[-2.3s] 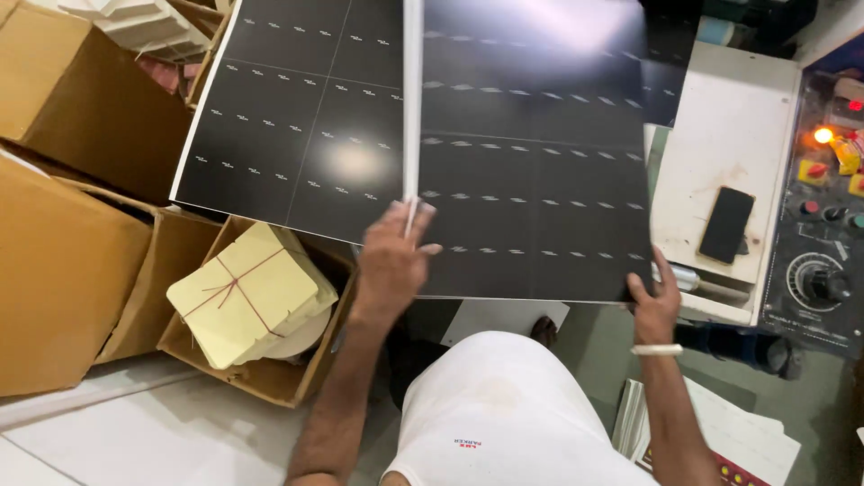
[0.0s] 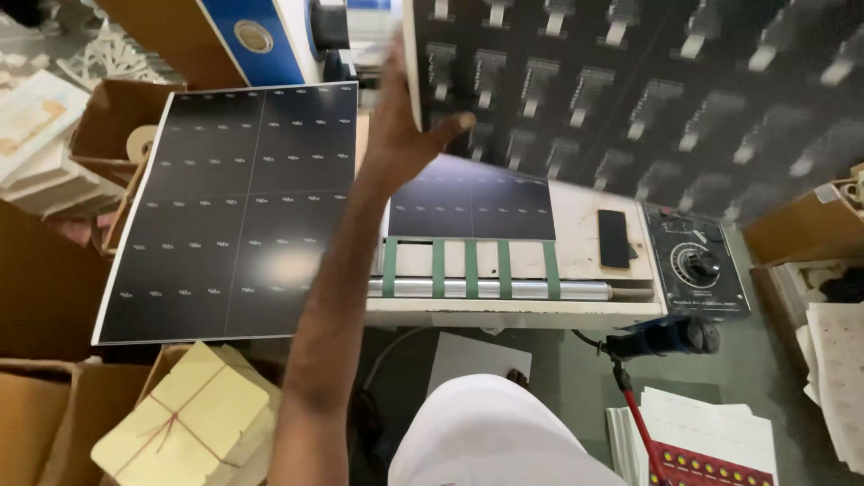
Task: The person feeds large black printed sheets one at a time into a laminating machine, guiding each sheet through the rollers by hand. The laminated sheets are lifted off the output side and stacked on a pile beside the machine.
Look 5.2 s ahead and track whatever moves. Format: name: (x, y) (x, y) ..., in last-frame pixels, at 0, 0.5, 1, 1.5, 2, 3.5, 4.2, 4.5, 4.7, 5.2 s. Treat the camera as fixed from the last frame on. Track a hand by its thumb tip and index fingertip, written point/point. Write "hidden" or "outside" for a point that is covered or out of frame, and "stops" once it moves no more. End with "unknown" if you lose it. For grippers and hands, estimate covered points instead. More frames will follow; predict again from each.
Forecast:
black printed sheet: (243, 203) (243, 203) (243, 203) (215, 221) (440, 205) (470, 143) stops
black printed sheet: hidden hidden hidden (315, 284) (315, 284) (279, 218) (485, 231) (479, 222) (469, 231) (461, 244)
left hand: (463, 116)/(403, 41) (381, 114)/(354, 85) (343, 373)/(324, 335) (279, 308)/(282, 292) (359, 314)/(342, 295) (397, 305)/(401, 300) (344, 337)/(325, 299) (333, 323)/(330, 307) (338, 329)/(328, 305) (337, 332)/(325, 308)

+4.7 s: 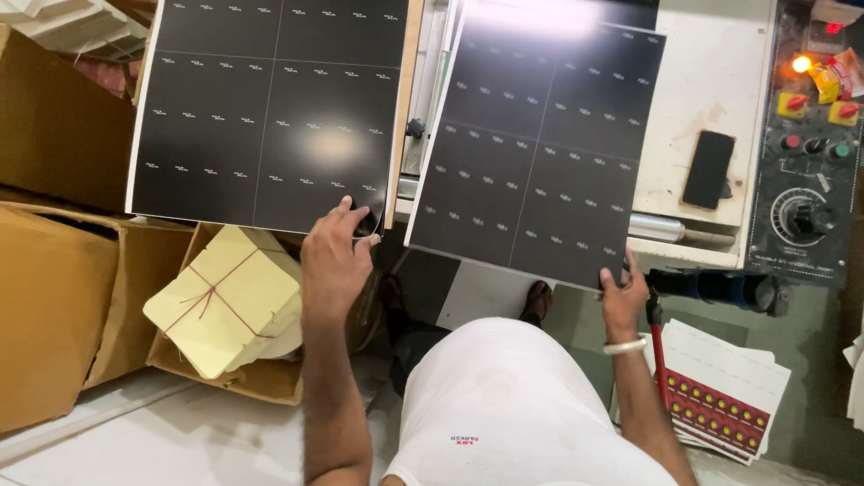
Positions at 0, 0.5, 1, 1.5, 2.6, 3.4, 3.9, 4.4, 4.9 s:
black printed sheet: (537, 142) (527, 158) (533, 119) (538, 99) outside stops
black printed sheet: (273, 81) (273, 81) (273, 81) (194, 78) (550, 131) (543, 135) (526, 173) (531, 133) (538, 104)
left hand: (372, 237)/(364, 209) (370, 241)/(359, 211) (368, 241)/(353, 211) (118, 55)/(122, 61) (379, 244)/(358, 199) (374, 234)/(362, 205) stops
right hand: (603, 271)/(625, 246) (607, 287)/(630, 258) (609, 231)/(633, 211) (595, 207)/(615, 188) (621, 261)/(640, 236) (607, 264)/(630, 241) (603, 305)/(624, 279) (613, 247)/(634, 226) (613, 210)/(643, 192)

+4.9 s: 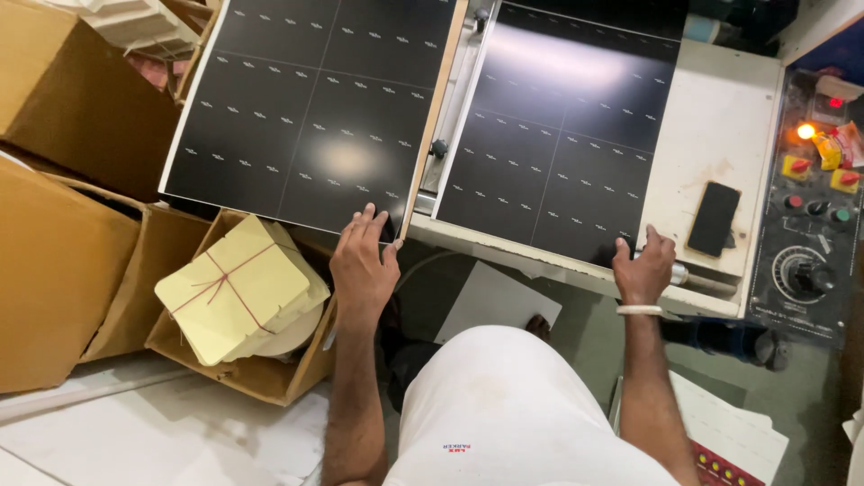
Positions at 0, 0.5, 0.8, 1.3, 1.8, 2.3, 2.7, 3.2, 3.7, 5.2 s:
black printed sheet: (560, 132) (625, 46) (625, 46) (625, 46) (625, 46) (625, 46) (625, 46) (625, 46) hidden hidden
black printed sheet: (319, 84) (324, 71) (381, 102) (558, 156) (571, 162) (555, 184) (563, 175) (567, 146) (635, 44) (635, 44)
black printed sheet: hidden hidden (337, 79) (337, 79) (337, 79) (337, 79) (337, 79) (337, 79) (324, 87) (554, 173)
left hand: (393, 241)/(380, 214) (373, 222)/(373, 205) (463, 249)/(471, 242) (408, 245)/(392, 203) (386, 231)/(388, 203) (392, 240)/(386, 207) (395, 243)/(387, 207) (394, 243)/(385, 208) (359, 212)/(363, 205) (397, 229)/(391, 199)
right hand: (617, 242)/(646, 228) (527, 277)/(533, 258) (520, 260)/(506, 252) (623, 285)/(643, 260) (608, 292)/(633, 276) (598, 330)/(622, 308) (608, 318)/(631, 296) (621, 259)/(640, 244) (596, 243)/(609, 230) (608, 301)/(632, 282)

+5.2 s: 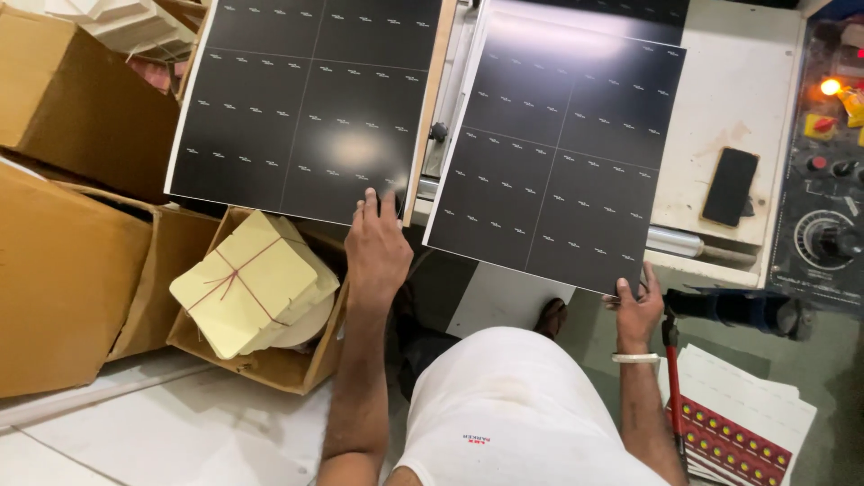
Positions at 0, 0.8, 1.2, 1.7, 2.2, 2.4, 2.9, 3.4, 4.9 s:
black printed sheet: (556, 150) (545, 176) (555, 143) (562, 116) (582, 85) (582, 85) (582, 85) (582, 85) hidden
black printed sheet: (308, 81) (308, 81) (308, 81) (308, 81) (310, 64) (366, 95) (554, 125) (568, 143) (564, 129)
left hand: (394, 220)/(386, 190) (395, 226)/(386, 194) (396, 225)/(387, 194) (393, 231)/(384, 197) (353, 189)/(355, 182) (472, 239)/(474, 235) (404, 237)/(384, 193) (375, 222)/(379, 196) (396, 224)/(382, 197)
right hand: (621, 280)/(646, 259) (613, 315)/(634, 292) (626, 265)/(647, 244) (629, 224)/(656, 211) (576, 244)/(589, 224) (539, 254)/(533, 241) (642, 264)/(662, 240) (611, 275)/(636, 256) (631, 240)/(651, 222)

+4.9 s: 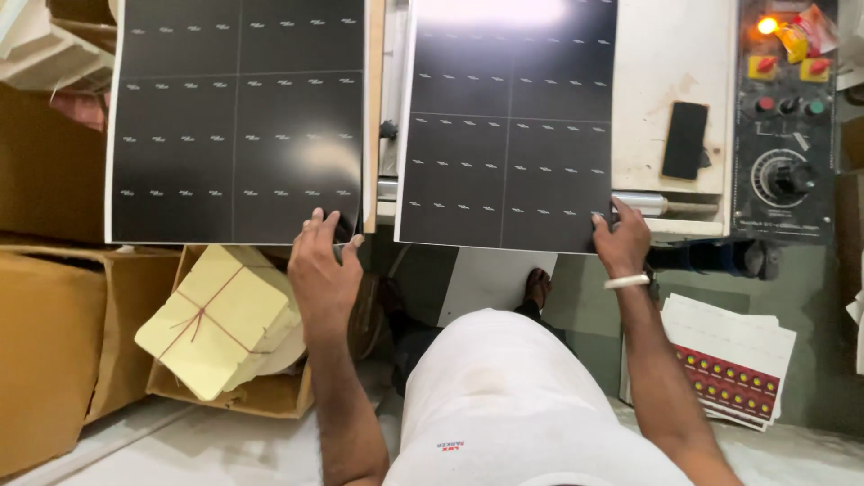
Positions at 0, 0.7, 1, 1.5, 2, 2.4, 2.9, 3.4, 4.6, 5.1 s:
black printed sheet: (509, 119) (568, 70) (568, 70) (568, 70) (568, 70) (568, 70) (568, 70) (568, 70) hidden hidden
black printed sheet: (238, 88) (269, 76) (278, 106) (273, 187) (391, 182) (406, 168) (510, 158) (507, 126) outside outside
black printed sheet: hidden hidden hidden hidden hidden (250, 82) (250, 82) (250, 82) (250, 82) (213, 98)
left hand: (351, 240)/(333, 214) (329, 233)/(319, 215) (310, 229)/(303, 217) (265, 253)/(260, 242) (471, 210)/(467, 202) (463, 271)/(460, 257) (363, 250)/(349, 211) (350, 236)/(349, 214) (345, 226)/(342, 203) (320, 206)/(323, 193)
right hand: (596, 218)/(613, 197) (546, 259)/(549, 247) (541, 302)/(542, 296) (514, 311)/(515, 300) (502, 272)/(491, 253) (520, 229)/(516, 209) (593, 270)/(601, 247) (598, 229)/(616, 200) (495, 256)/(493, 243) (480, 237)/(474, 229)

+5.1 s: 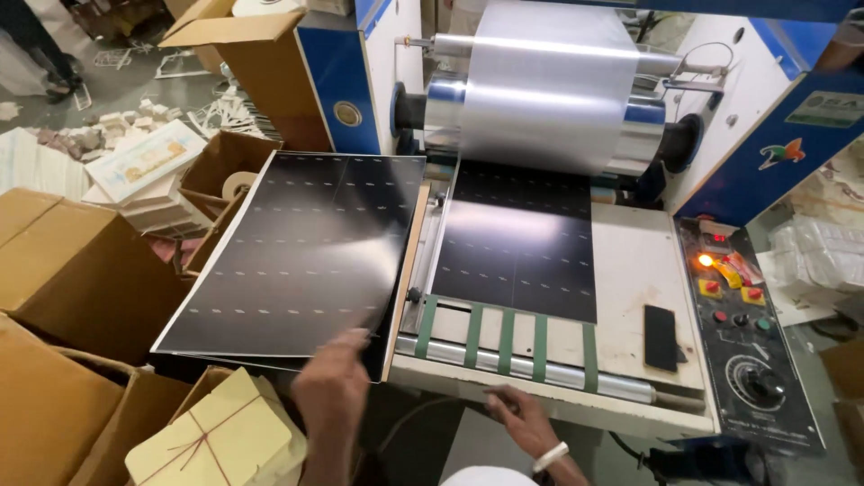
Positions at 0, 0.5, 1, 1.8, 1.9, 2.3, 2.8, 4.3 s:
black printed sheet: (304, 250) (482, 292) (534, 310) (521, 295) (524, 292) (523, 268) (522, 238) (535, 187)
black printed sheet: hidden (329, 237) (329, 237) (329, 237) (329, 237) (329, 237) (329, 237) (535, 302)
left hand: (358, 344)/(363, 332) (408, 368)/(396, 333) (371, 372)/(374, 351) (379, 386)/(377, 364) (381, 388)/(377, 364) (379, 383)/(372, 357) (376, 377)/(373, 350) (388, 386)/(365, 349)
right hand: (491, 398)/(486, 389) (594, 380)/(604, 355) (607, 428)/(624, 407) (604, 399)/(619, 376) (603, 389)/(620, 370) (588, 349)/(610, 334) (573, 240)/(590, 208) (610, 408)/(630, 390)

